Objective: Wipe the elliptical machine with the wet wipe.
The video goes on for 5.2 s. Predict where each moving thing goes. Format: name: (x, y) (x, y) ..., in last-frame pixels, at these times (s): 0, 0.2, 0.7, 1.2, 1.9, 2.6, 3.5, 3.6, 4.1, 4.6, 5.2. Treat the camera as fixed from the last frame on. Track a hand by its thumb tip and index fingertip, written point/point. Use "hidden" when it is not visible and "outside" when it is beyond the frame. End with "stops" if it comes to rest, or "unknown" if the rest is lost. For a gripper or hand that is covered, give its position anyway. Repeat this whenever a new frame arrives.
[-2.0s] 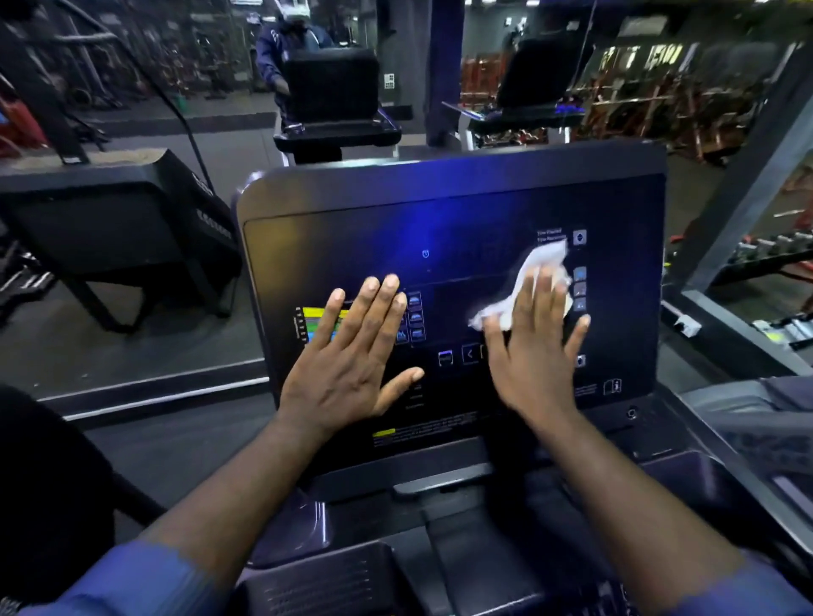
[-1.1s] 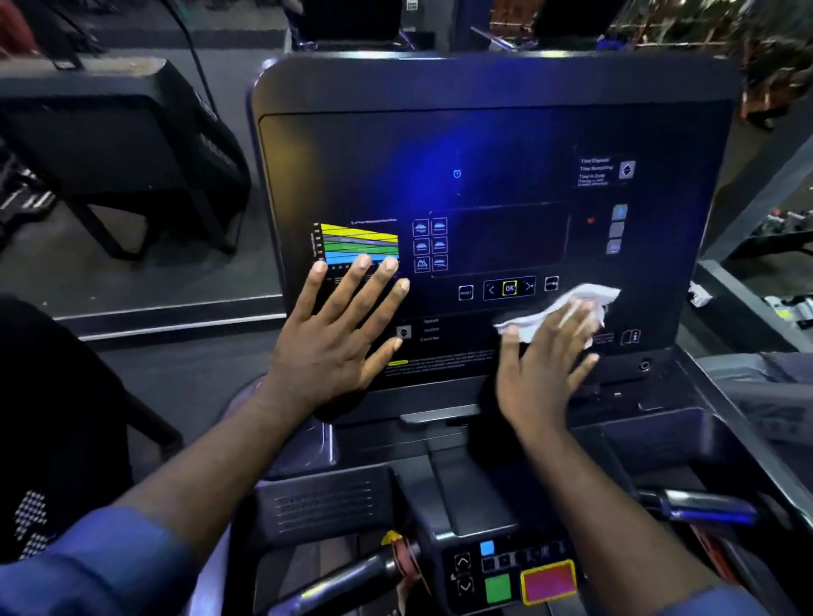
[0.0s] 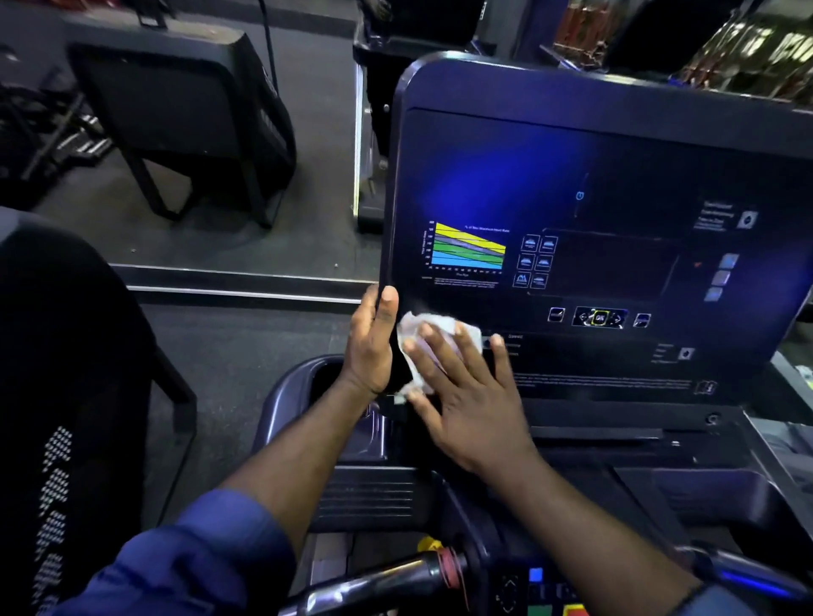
white wet wipe: (432, 345) (482, 283) (560, 323) (437, 107) (660, 182) (699, 201) (721, 380) (656, 391) (577, 546) hidden hidden
left hand: (389, 289)/(403, 301) (385, 284)/(392, 294) (408, 216)/(415, 228) (400, 100)/(421, 128) (518, 213)/(519, 118) (517, 287)/(535, 185) (603, 450)/(570, 392) (606, 462)/(569, 413) outside/(491, 613) unknown
right hand: (420, 394)/(422, 339) (446, 335)/(479, 277) (496, 352)/(551, 312) (411, 195)/(419, 121) (625, 233)/(682, 176) (641, 242)/(705, 190) (685, 414)/(705, 378) (641, 425)/(656, 390) (571, 537)/(549, 544) unknown

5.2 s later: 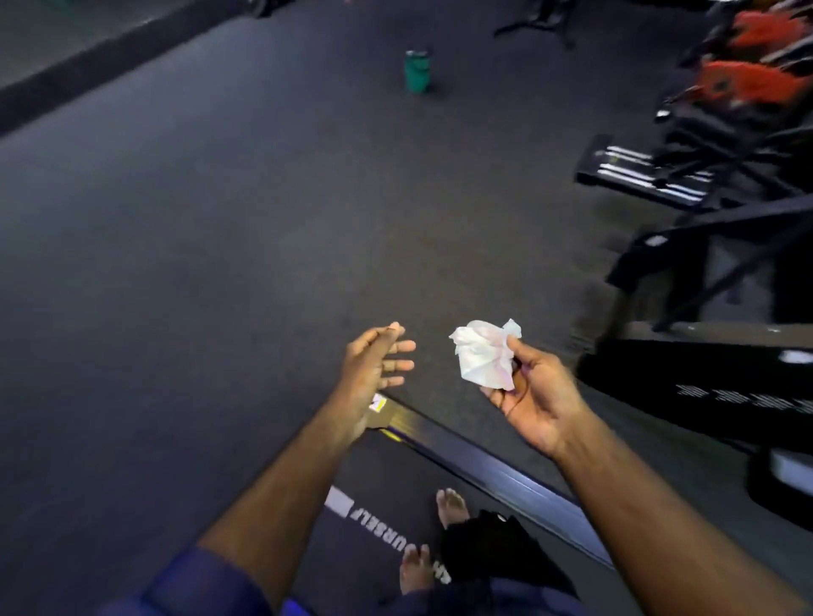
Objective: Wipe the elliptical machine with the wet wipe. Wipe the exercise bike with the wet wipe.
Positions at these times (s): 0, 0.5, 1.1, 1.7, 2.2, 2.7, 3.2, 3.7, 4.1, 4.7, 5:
white wet wipe: (485, 353) (279, 307) (141, 241) (342, 142) (445, 81) (553, 68) (651, 23) outside outside outside outside
left hand: (394, 331)/(404, 338) (168, 333)/(192, 338) (39, 273)/(72, 278) (283, 116)/(293, 127) (413, 44)/(422, 59) (549, 19)/(552, 34) outside/(640, 7) outside outside outside outside
right hand: (506, 341)/(482, 339) (281, 286)/(266, 296) (146, 221)/(140, 232) (352, 136)/(347, 135) (454, 79)/(449, 73) (562, 60)/(566, 62) (660, 17)/(657, 22) outside outside outside outside

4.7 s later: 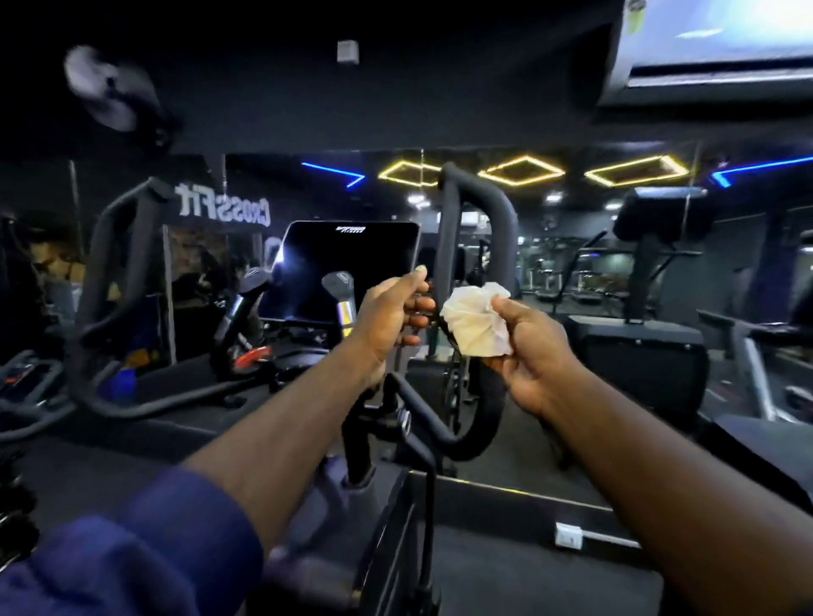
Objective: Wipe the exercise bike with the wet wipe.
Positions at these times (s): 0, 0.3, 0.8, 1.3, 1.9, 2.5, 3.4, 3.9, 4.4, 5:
white wet wipe: (476, 319) (471, 215) (426, 187) (427, 183) (426, 187) (448, 156) (437, 165) (458, 153) (460, 165) (453, 180)
left hand: (425, 264)/(430, 289) (430, 214)/(430, 228) (443, 201)/(458, 204) (442, 188)/(455, 200) (439, 193)/(451, 202) (440, 183)/(453, 201) (440, 194)/(454, 206) stops
right hand: (489, 297)/(472, 297) (485, 205)/(475, 200) (429, 178)/(432, 187) (428, 170)/(434, 184) (428, 184)/(431, 195) (455, 158)/(460, 173) (443, 164)/(442, 178) (471, 130)/(470, 144) (468, 167)/(455, 166) (461, 180)/(458, 180)

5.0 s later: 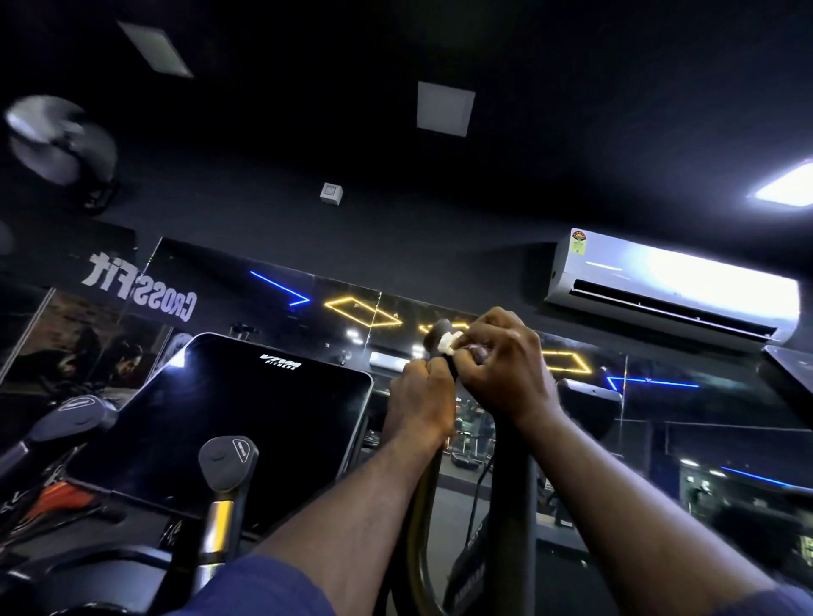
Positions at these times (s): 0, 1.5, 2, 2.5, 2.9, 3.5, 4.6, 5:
white wet wipe: (455, 343) (474, 347) (473, 362) (467, 362) (484, 354) (479, 335) (519, 395) (528, 426)
left hand: (442, 358)/(454, 377) (440, 363)/(449, 379) (441, 362)/(453, 385) (440, 361)/(453, 384) (437, 361)/(446, 381) (470, 349)/(443, 382) (454, 357)/(449, 396) (453, 358)/(447, 399)
right hand: (465, 346)/(461, 346) (489, 340)/(482, 349) (480, 357)/(473, 360) (474, 375)/(463, 357) (498, 348)/(484, 341) (479, 343)/(467, 341) (525, 400)/(518, 382) (519, 431)/(510, 418)

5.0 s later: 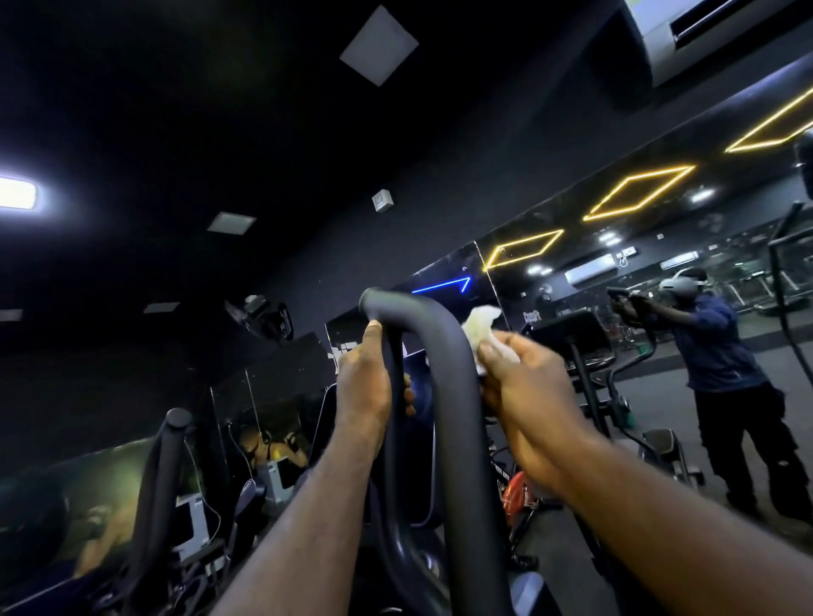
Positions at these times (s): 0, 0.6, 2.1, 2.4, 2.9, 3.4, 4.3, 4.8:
white wet wipe: (484, 333) (492, 390) (417, 461) (398, 449) (360, 322) (366, 294) (425, 341) (405, 402)
left hand: (378, 321)/(406, 356) (375, 322)/(402, 356) (411, 365)/(400, 373) (412, 361)/(405, 378) (415, 367)/(407, 384) (415, 379)/(407, 387) (408, 377)/(402, 384) (385, 378)/(396, 401)
right hand: (474, 345)/(455, 340) (476, 427)/(457, 416) (450, 545)/(418, 509) (404, 488)/(421, 478) (391, 374)/(375, 372) (412, 331)/(375, 335) (435, 349)/(403, 322) (427, 437)/(410, 418)

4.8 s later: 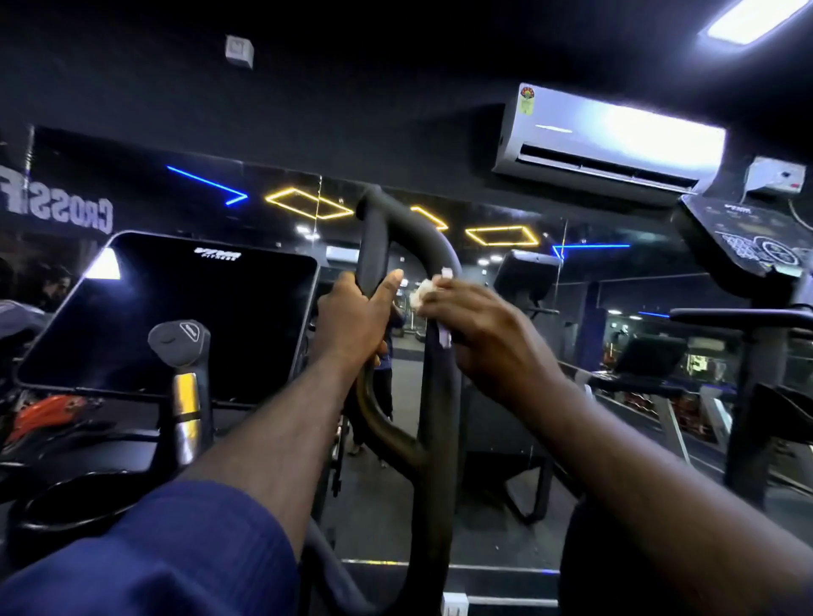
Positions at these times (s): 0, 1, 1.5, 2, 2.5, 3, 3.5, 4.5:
white wet wipe: (432, 298) (426, 527) (442, 488) (459, 503) (410, 423) (364, 328) (362, 237) (349, 252)
left hand: (396, 271)/(374, 292) (375, 384)/(348, 363) (375, 392)/(366, 377) (371, 383)/(356, 367) (378, 342)/(365, 362) (289, 300)/(361, 344) (278, 217)/(369, 264) (279, 264)/(362, 309)
right hand: (448, 328)/(424, 310) (446, 550)/(439, 506) (426, 513)/(400, 502) (440, 556)/(455, 499) (421, 448)/(410, 385) (369, 355)/(350, 301) (351, 267)/(339, 229) (341, 309)/(362, 309)

